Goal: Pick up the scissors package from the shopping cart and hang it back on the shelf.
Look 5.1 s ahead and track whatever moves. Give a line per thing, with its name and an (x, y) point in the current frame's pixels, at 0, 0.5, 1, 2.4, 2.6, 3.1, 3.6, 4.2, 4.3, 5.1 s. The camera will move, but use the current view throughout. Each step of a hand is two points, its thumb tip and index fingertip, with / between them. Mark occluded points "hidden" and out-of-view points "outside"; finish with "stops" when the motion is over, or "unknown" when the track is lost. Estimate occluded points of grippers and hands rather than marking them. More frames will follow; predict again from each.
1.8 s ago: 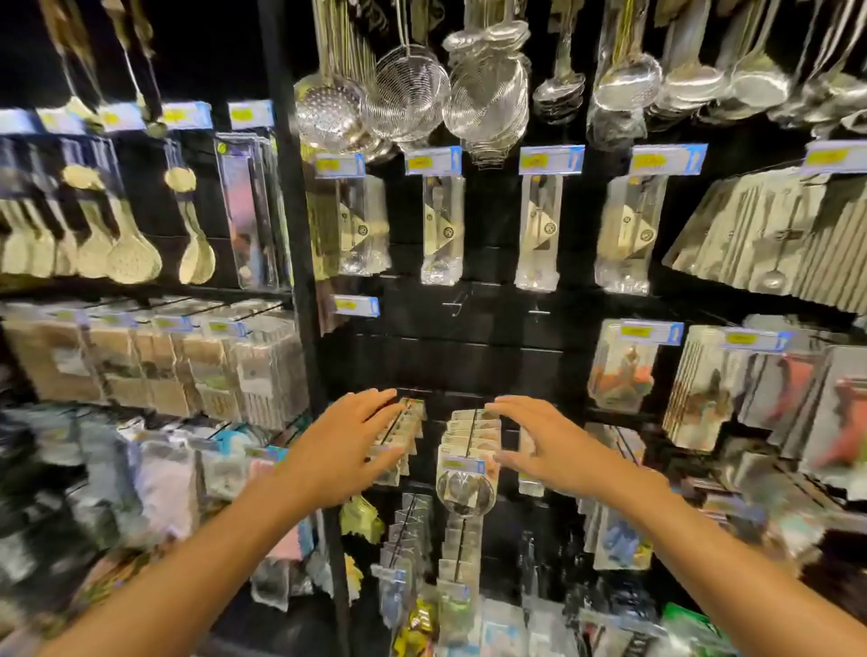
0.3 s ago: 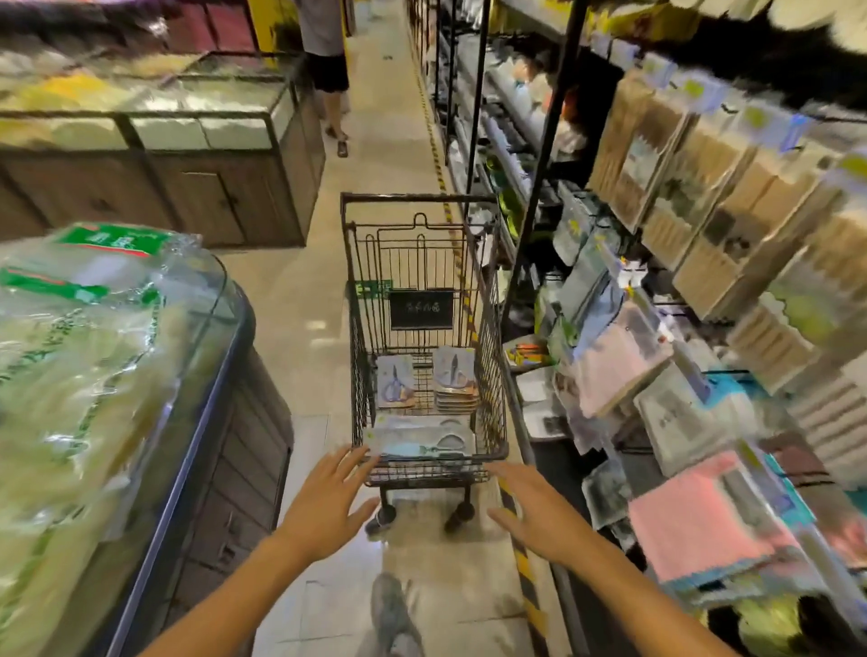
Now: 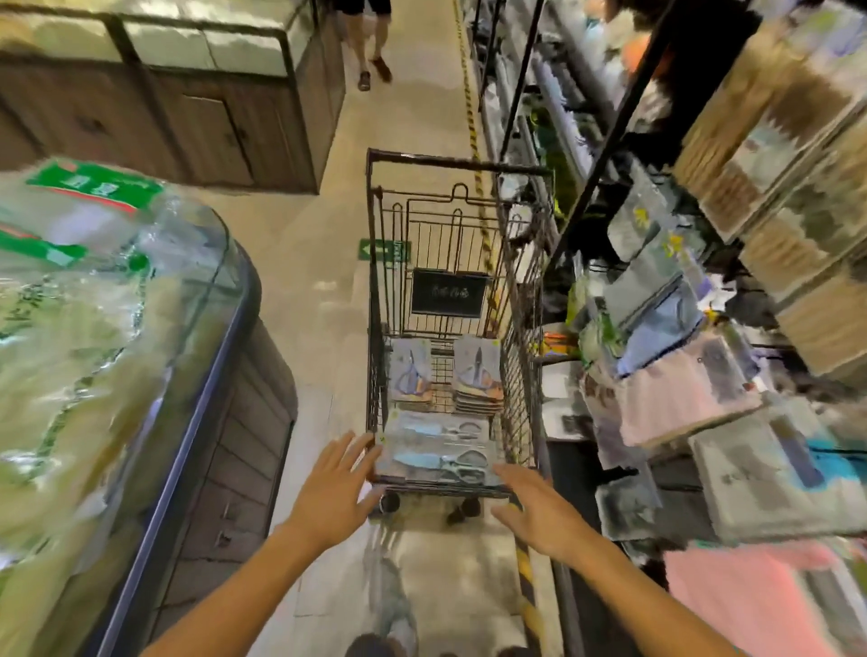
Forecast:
light blue scissors package: (436, 463) (436, 463) (431, 459) (395, 380) (394, 390) (392, 396) (404, 367) (433, 277) (439, 265) (647, 407)
dark blue scissors package: hidden hidden hidden (448, 440) (448, 440) (440, 451) (470, 399) (537, 279) (543, 270) (822, 566)
left hand: (382, 477)/(369, 461) (396, 446)/(388, 424) (419, 445)/(406, 426) (390, 394)/(372, 361) (383, 404)/(372, 370) (388, 406)/(369, 378) (392, 379)/(376, 347) (417, 292)/(398, 243) (420, 281)/(401, 228) (590, 404)/(622, 324)
right hand: (494, 505)/(492, 465) (465, 453)/(458, 434) (453, 452)/(452, 454) (461, 418)/(449, 403) (463, 438)/(448, 427) (452, 453)/(439, 437) (487, 412)/(484, 393) (542, 311)/(566, 267) (546, 313)/(579, 261) (772, 612)/outside

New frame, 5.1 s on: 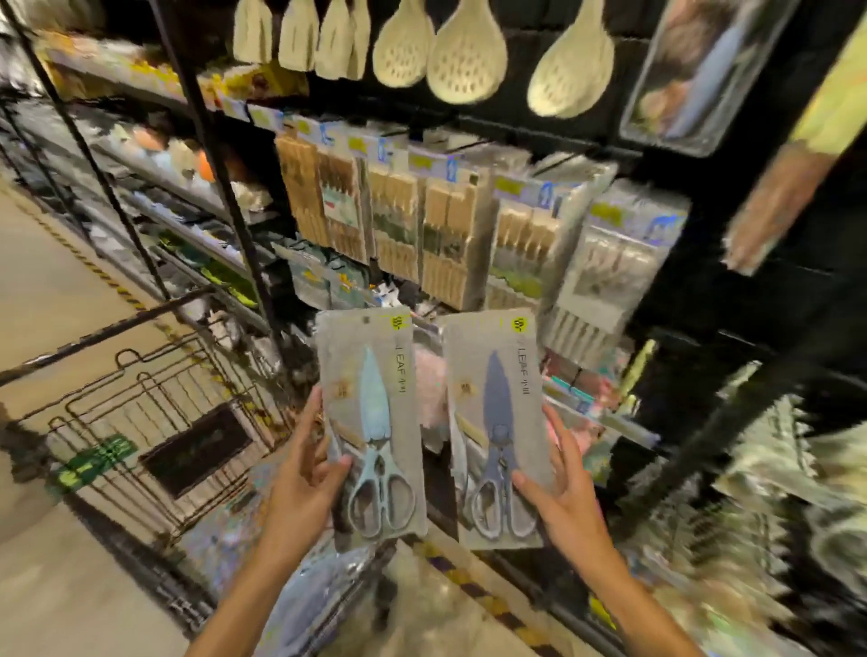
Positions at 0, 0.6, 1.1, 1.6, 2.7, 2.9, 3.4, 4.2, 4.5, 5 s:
light blue scissors package: (373, 425) (760, 503) outside outside outside outside outside outside outside outside
dark blue scissors package: (496, 428) outside outside outside outside outside outside outside outside outside
left hand: (343, 455)/(313, 391) outside outside outside outside outside outside outside outside outside
right hand: (508, 468)/(538, 407) outside outside outside outside outside outside outside outside outside

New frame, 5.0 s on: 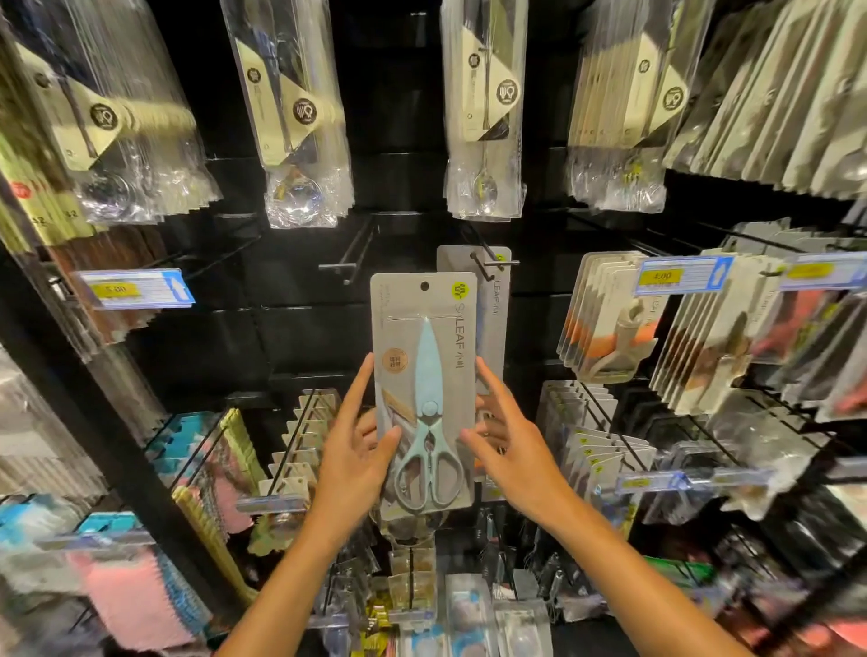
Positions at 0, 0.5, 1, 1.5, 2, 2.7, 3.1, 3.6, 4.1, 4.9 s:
light blue scissors package: (425, 393) (470, 395) (483, 385) (481, 376) (473, 343) (466, 334) (466, 334) hidden hidden hidden
left hand: (402, 427)/(366, 360) (444, 425)/(416, 356) (462, 408)/(435, 338) (468, 403)/(439, 333) (472, 381)/(441, 313) (348, 523)/(356, 463) outside outside outside outside
right hand: (461, 430)/(478, 357) (501, 436)/(527, 366) (520, 420)/(544, 351) (517, 408)/(535, 343) (487, 385)/(518, 313) (447, 486)/(430, 450) (286, 635)/(262, 586) outside outside outside

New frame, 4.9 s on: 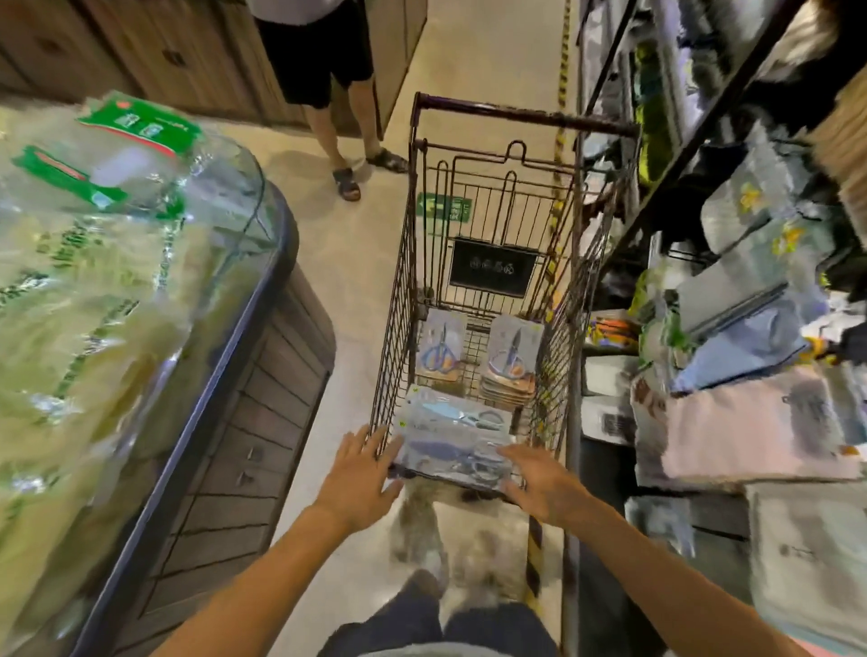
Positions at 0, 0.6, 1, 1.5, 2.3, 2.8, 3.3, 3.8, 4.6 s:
dark blue scissors package: (457, 461) (457, 461) (447, 448) (456, 422) (426, 348) (400, 375) (398, 378) (401, 361) (539, 290)
light blue scissors package: hidden hidden hidden hidden (463, 435) (463, 435) (446, 440) (463, 411) (683, 368)
left hand: (402, 480)/(394, 448) (423, 456)/(413, 441) (429, 450)/(422, 431) (428, 434)/(415, 417) (411, 368)/(398, 324) (383, 385)/(374, 351) (382, 392)/(376, 355) (382, 373)/(377, 331) (511, 299)/(505, 232)
right hand: (502, 481)/(497, 447) (485, 448)/(479, 423) (472, 452)/(467, 435) (499, 416)/(491, 410) (466, 363)/(461, 354) (481, 443)/(474, 417) (470, 454)/(461, 428) (485, 428)/(468, 395) (668, 415)/(729, 370)

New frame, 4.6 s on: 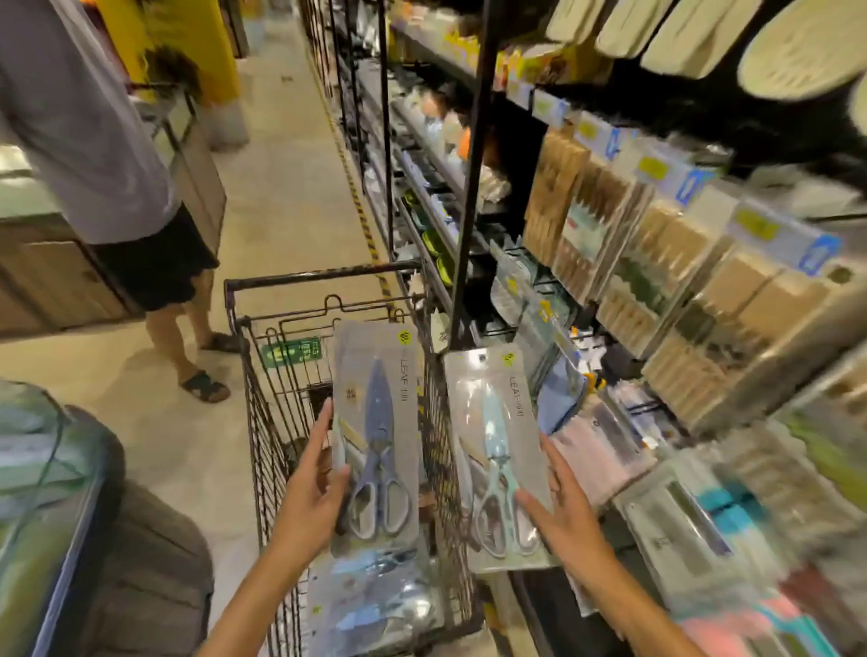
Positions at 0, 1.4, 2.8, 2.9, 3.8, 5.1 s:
dark blue scissors package: (377, 433) outside hidden hidden hidden hidden
left hand: (351, 457)/(326, 402) outside unknown

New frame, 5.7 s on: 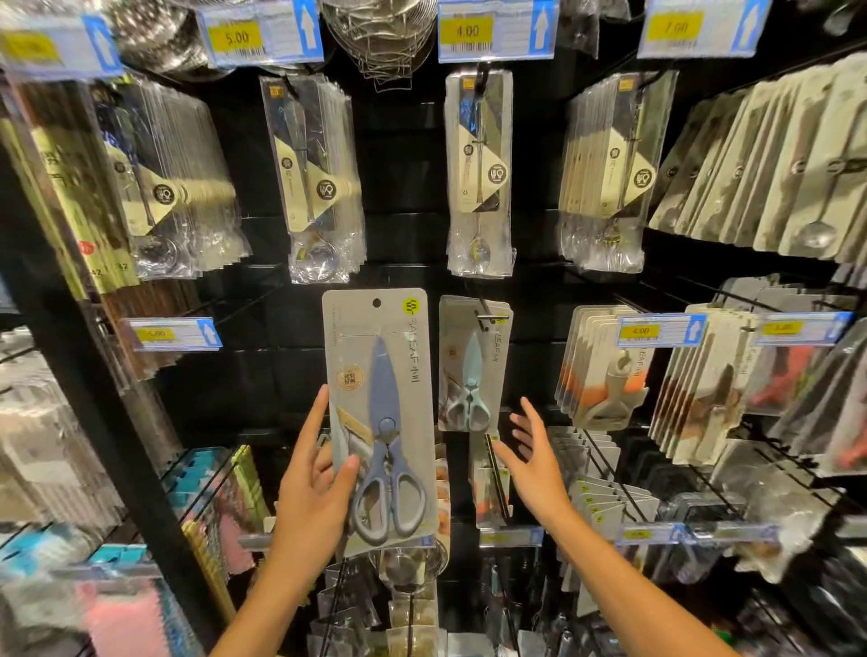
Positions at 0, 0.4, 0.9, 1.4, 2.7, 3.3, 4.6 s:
dark blue scissors package: (382, 420) (416, 427) (448, 447) (483, 432) (480, 384) (480, 384) hidden
left hand: (358, 460)/(327, 393) (394, 464)/(363, 400) (433, 475)/(397, 411) (458, 456)/(434, 391) (454, 445)/(437, 389) (266, 637)/(263, 575) outside
right hand: (496, 443)/(521, 398) (451, 461)/(470, 394) (471, 491)/(497, 416) (506, 475)/(534, 405) (504, 454)/(535, 384) (353, 596)/(338, 543) outside

